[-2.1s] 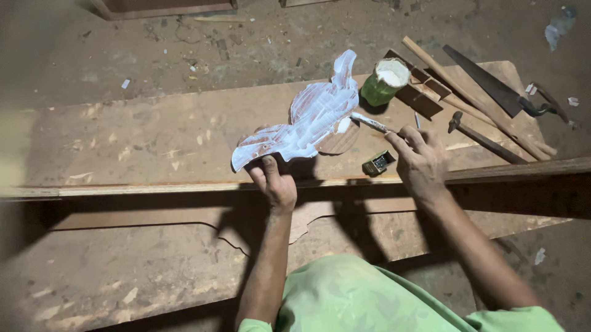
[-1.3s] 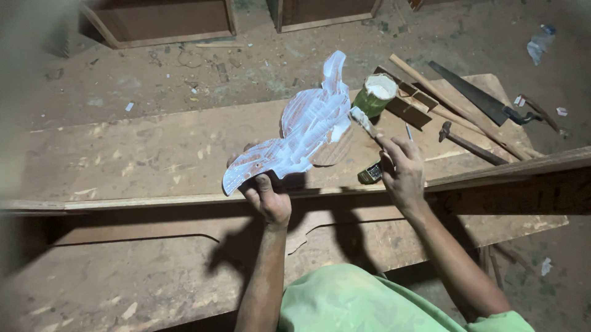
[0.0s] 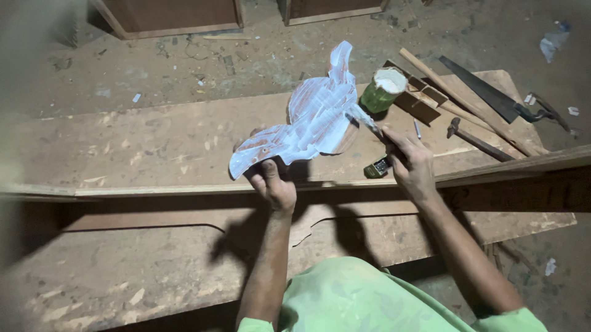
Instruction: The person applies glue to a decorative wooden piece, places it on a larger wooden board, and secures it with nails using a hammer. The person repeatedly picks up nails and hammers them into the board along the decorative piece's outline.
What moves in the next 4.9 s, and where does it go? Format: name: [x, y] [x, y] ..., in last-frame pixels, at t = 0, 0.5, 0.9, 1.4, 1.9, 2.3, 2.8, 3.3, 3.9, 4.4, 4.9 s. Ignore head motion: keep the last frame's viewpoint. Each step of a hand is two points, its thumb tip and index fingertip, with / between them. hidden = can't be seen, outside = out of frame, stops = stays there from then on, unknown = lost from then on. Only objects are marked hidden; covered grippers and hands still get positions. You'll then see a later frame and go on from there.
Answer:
glue-coated decorative wooden cutout: [311, 122] [307, 118] [310, 122] [311, 118] [300, 123] [282, 131] [291, 122] [291, 119] [311, 125] [313, 152] [305, 220]
wooden glue brush: [375, 128] [356, 163] [386, 121] [373, 141] [421, 95] [424, 81] [415, 68] [406, 66] [432, 51] hidden hidden
left hand: [268, 163]/[243, 141] [264, 154]/[240, 136] [264, 159]/[238, 140] [264, 159]/[241, 139] [254, 158]/[249, 140] [242, 163]/[239, 159] [257, 149]/[236, 135] [257, 145]/[237, 133] [266, 150]/[247, 134] [244, 173]/[228, 160] [252, 223]/[247, 212]
right hand: [393, 154]/[385, 128] [385, 185]/[372, 166] [397, 146]/[396, 131] [391, 162]/[389, 152] [424, 121]/[428, 106] [436, 95]/[431, 84] [426, 84]/[429, 67] [421, 67]/[413, 60] [413, 82]/[411, 73] [379, 131]/[360, 120] [346, 217]/[338, 212]

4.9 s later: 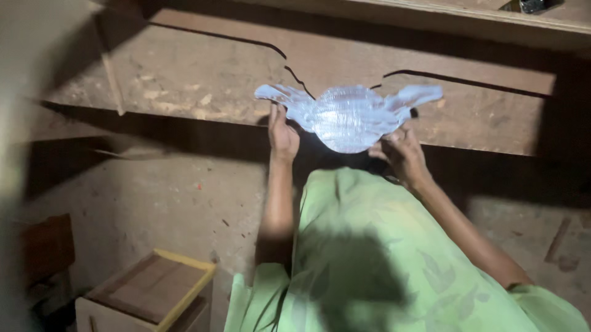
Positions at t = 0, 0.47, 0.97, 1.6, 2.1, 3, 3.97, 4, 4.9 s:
glue-coated decorative wooden cutout: [347, 117] [347, 124] [362, 100] [376, 106] [376, 106] [376, 106] [393, 130] [392, 131] [385, 126]
small green box of nails: hidden hidden hidden hidden hidden [214, 103] [246, 99] stops
left hand: [281, 105]/[281, 88] [292, 111]/[296, 100] [287, 93]/[291, 91] [106, 106]/[103, 102] outside [210, 125]/[208, 103] [322, 112]/[323, 101] [324, 112]/[325, 102] [319, 105]/[323, 95]
right hand: [394, 136]/[390, 123] [379, 142]/[380, 133] [390, 121]/[386, 118] [353, 119]/[361, 115] [320, 164]/[342, 156] [372, 170]/[397, 161] [435, 138]/[441, 128] [435, 140]/[442, 130] [429, 136]/[433, 126]

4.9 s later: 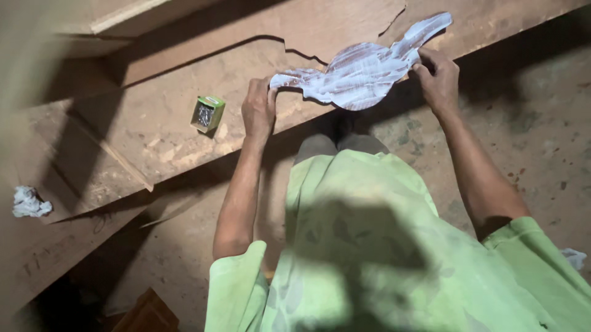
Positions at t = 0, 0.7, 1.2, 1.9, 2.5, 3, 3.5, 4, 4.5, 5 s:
glue-coated decorative wooden cutout: [361, 76] [348, 75] [366, 82] [366, 82] [366, 82] [366, 82] [366, 82] [366, 82] [384, 107] [384, 109]
long plywood frame with scalloped panel: [331, 14] [331, 14] [331, 14] [331, 14] [331, 14] [331, 14] [331, 14] [375, 20] [379, 27] [374, 27]
left hand: [275, 89]/[273, 77] [264, 94]/[264, 80] [267, 112]/[245, 89] [266, 131]/[258, 102] [268, 133]/[261, 109] [256, 141]/[263, 122] [304, 43]/[312, 34] outside [363, 6]/outside outside
right hand: [418, 67]/[420, 51] [369, 126]/[377, 99] [401, 118]/[409, 95] [396, 118]/[403, 93] [270, 92]/[255, 57] [284, 101]/[266, 68] [417, 137]/[440, 111] [414, 123]/[406, 113] [417, 130]/[396, 118] [417, 133]/[399, 130]

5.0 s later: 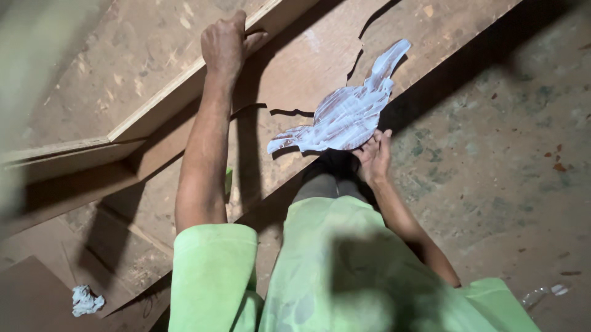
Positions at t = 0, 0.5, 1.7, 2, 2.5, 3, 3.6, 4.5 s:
glue-coated decorative wooden cutout: [347, 117] [358, 127] [342, 116] [334, 111] [332, 103] [334, 105] [322, 95] [311, 119]
long plywood frame with scalloped panel: [294, 53] [290, 52] [293, 53] [288, 49] [282, 48] [283, 49] [263, 51] [263, 51]
left hand: [263, 36]/[238, 26] [261, 33]/[234, 19] [258, 32]/[230, 19] [254, 32]/[225, 22] [253, 33]/[225, 23] [256, 33]/[227, 26] [204, 109]/[185, 95] [216, 136]/[191, 132]
right hand: [389, 130]/[371, 133] [394, 134]/[373, 121] [324, 141]/[365, 103] [312, 128]/[357, 89] [303, 118]/[348, 79] [305, 121]/[349, 82] [373, 33]/[374, 7] [362, 18]/[359, 7]

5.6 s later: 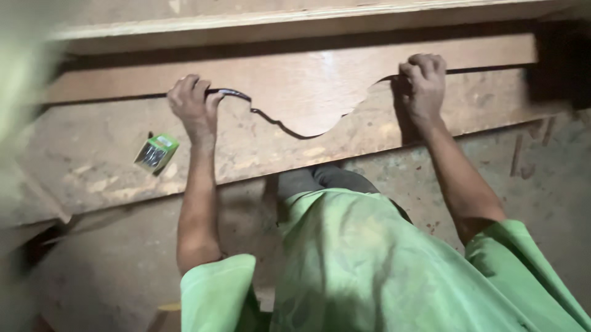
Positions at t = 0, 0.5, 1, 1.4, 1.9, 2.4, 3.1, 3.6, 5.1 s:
glue-coated decorative wooden cutout: [236, 95] [236, 98] [244, 102] [245, 102] [238, 98] [376, 94] [380, 88] hidden hidden
left hand: [225, 95]/[208, 83] [223, 97]/[207, 85] [229, 105]/[212, 91] [231, 104]/[214, 89] [228, 101]/[210, 87] [226, 106]/[207, 91] [225, 102]/[209, 90] [217, 100]/[202, 90] [223, 101]/[217, 99]
right hand: [397, 79]/[403, 68] [397, 81]/[403, 73] [410, 86]/[411, 79] [408, 81]/[413, 76] [356, 49]/[371, 15] [342, 30]/[369, 18] [335, 39]/[362, 28] [399, 56]/[407, 41] [398, 81]/[398, 80]

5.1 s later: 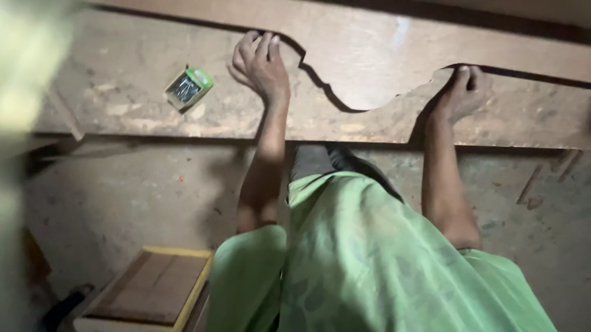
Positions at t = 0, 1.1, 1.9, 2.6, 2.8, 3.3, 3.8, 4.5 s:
left hand: [278, 41]/[272, 37] [273, 34]/[268, 30] [270, 38]/[268, 35] [274, 35]/[270, 34] [276, 35]/[272, 31] [272, 26]/[268, 25] [273, 24]/[268, 22] [273, 18]/[269, 17]
right hand: [465, 70]/[464, 69] [454, 71]/[457, 72] [459, 69]/[461, 71] [463, 65]/[460, 63] [460, 55]/[459, 57] [460, 48]/[462, 50] [477, 48]/[476, 48] [476, 42]/[475, 44]

